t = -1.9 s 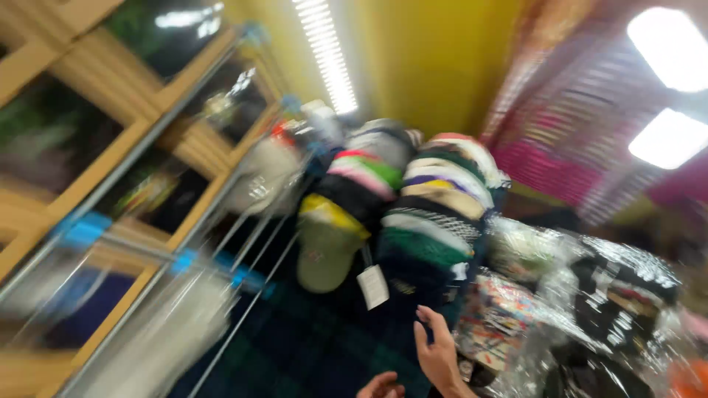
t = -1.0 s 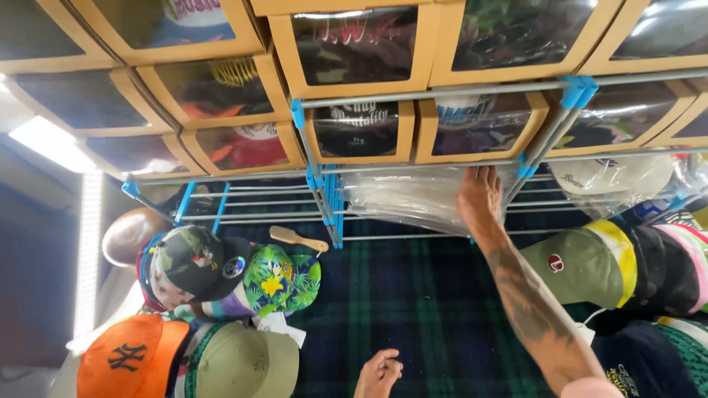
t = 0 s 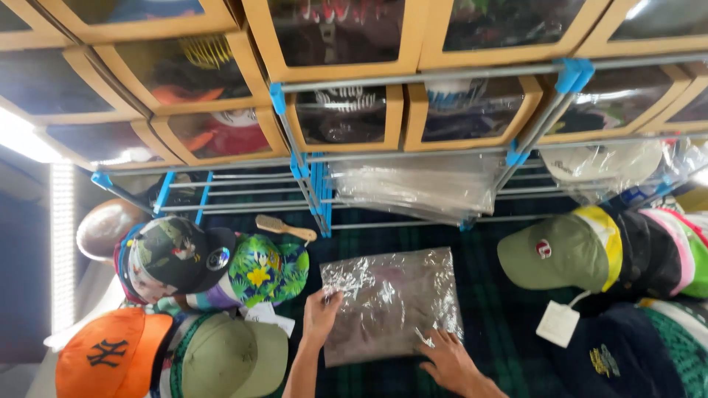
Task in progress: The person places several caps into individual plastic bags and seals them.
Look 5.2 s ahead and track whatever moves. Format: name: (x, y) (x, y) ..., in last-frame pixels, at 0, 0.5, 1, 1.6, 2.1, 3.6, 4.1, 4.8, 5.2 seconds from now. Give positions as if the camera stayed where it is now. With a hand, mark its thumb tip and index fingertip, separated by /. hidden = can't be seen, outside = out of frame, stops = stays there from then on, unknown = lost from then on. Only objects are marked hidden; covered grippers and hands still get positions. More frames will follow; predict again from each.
clear plastic bag: (391, 305) (402, 325) (405, 329) (404, 311) (417, 310) (426, 317) (410, 307) (408, 296) (352, 301)
left hand: (341, 291)/(343, 301) (379, 308)/(367, 309) (379, 303)/(372, 301) (318, 288)/(324, 293) (367, 259)/(376, 259) (423, 362)/(443, 351) (420, 350)/(435, 332) (416, 362)/(410, 335) (261, 357)/(259, 344)
right hand: (421, 364)/(417, 346) (394, 269)/(392, 271) (369, 311)/(378, 284) (483, 327)/(479, 328) (499, 357)/(496, 355) unknown

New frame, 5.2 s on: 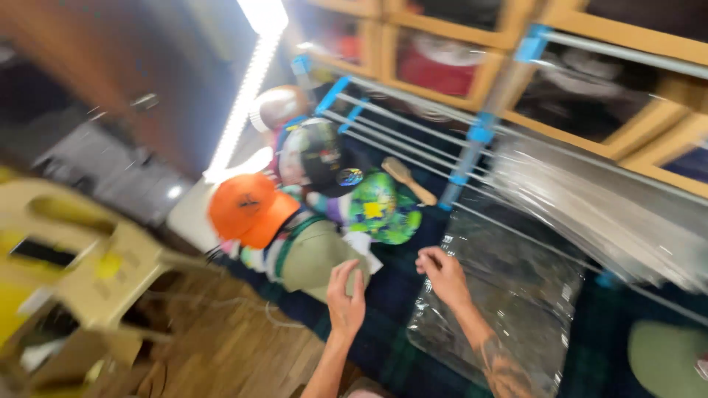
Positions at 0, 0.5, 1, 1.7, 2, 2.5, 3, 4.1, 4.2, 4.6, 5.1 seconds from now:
orange NY baseball cap: (250, 208) (250, 211) (289, 204) (535, 372) outside outside (523, 383) (519, 271) (513, 272) (513, 272) (502, 273)
clear plastic bag: (500, 298) (500, 298) (500, 298) (506, 288) (513, 298) (545, 302) (549, 296) (537, 335) (527, 332) (511, 337) (491, 327)
left hand: (357, 273)/(358, 262) (259, 236)/(252, 247) (306, 258)/(291, 249) (458, 351)/(466, 341) (458, 327)/(459, 332) (494, 319)/(490, 318) (498, 320)/(509, 315) outside/(498, 391) (476, 389)/(480, 366) (457, 275)/(443, 272) (440, 268)/(424, 249)
right hand: (423, 258)/(418, 258) (287, 209)/(297, 214) (342, 230)/(343, 222) outside outside outside outside (487, 347)/(507, 331) (476, 356)/(474, 354) (543, 361)/(540, 369) (530, 331)/(535, 332)

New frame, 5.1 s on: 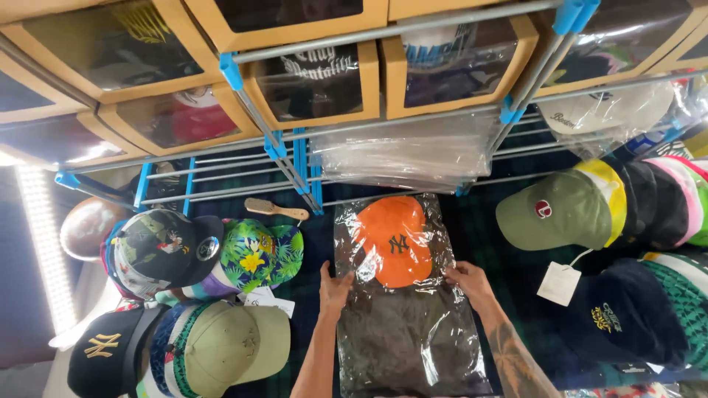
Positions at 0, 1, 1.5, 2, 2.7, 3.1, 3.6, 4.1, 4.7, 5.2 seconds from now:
orange NY baseball cap: (394, 240) (392, 226) (397, 257) (402, 271) (404, 286) (405, 283) (406, 288) (406, 287) (411, 283) (679, 345)
clear plastic bag: (404, 296) (401, 257) (404, 283) (403, 274) (402, 287) (402, 285) (404, 290) (407, 289) (409, 288) (616, 314)
left hand: (347, 271)/(328, 262) (343, 252)/(339, 254) (334, 245)/(335, 245) (346, 311)/(353, 308) (400, 308)/(384, 277) (402, 308)/(386, 279) (363, 317)/(340, 303) (381, 330)/(381, 334) (399, 322)/(400, 314) (584, 371)/(596, 361)
right hand: (444, 268)/(449, 264) (476, 233)/(475, 231) (459, 236)/(456, 232) (469, 309)/(465, 306) (425, 295)/(440, 268) (424, 295)/(440, 269) (455, 312)/(478, 300) (450, 330)/(443, 342) (430, 319)/(434, 319) outside

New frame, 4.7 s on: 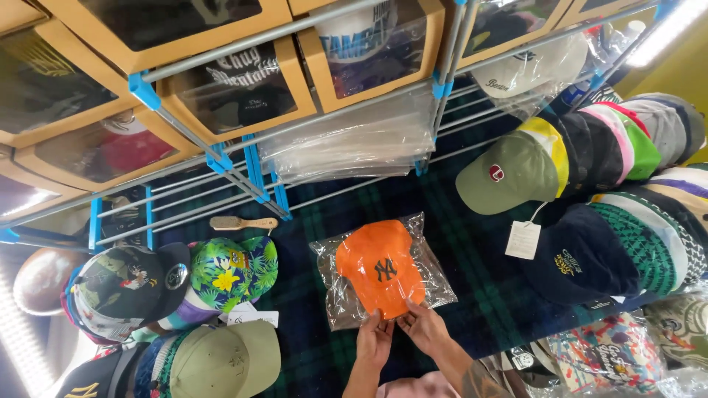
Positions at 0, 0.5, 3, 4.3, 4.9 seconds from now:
orange NY baseball cap: (381, 266) (593, 270) hidden hidden hidden
clear plastic bag: (382, 272) (564, 257) hidden hidden hidden
clear plastic bag: hidden hidden hidden (351, 132) (404, 224)
left hand: (377, 306)/(378, 298) (544, 314)/(554, 303) (436, 304)/(448, 293) (328, 159)/(335, 149) (339, 260)/(330, 240)
right hand: (405, 297)/(409, 296) (591, 354)/(585, 349) (468, 288)/(470, 273) (418, 140)/(416, 146) (467, 195)/(461, 198)

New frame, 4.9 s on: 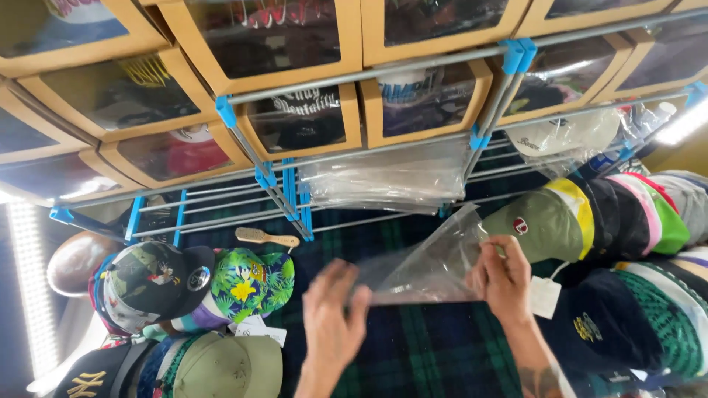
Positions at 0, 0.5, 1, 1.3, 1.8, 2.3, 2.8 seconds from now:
clear plastic bag: (426, 265) (425, 307) (400, 304) (405, 294) (393, 294) (398, 296) (388, 315)
left hand: (363, 290)/(356, 270) (321, 292)/(331, 278) (351, 311)/(351, 307) (319, 300)/(318, 296) (312, 309)/(315, 314) (326, 314)/(328, 319) (327, 366)/(328, 369)
right hand: (486, 249)/(481, 250) (476, 279)/(477, 247) (447, 319)/(435, 310) (460, 285)/(461, 262) (475, 276)/(474, 254) (387, 304)/(387, 296) (437, 247)/(425, 252)

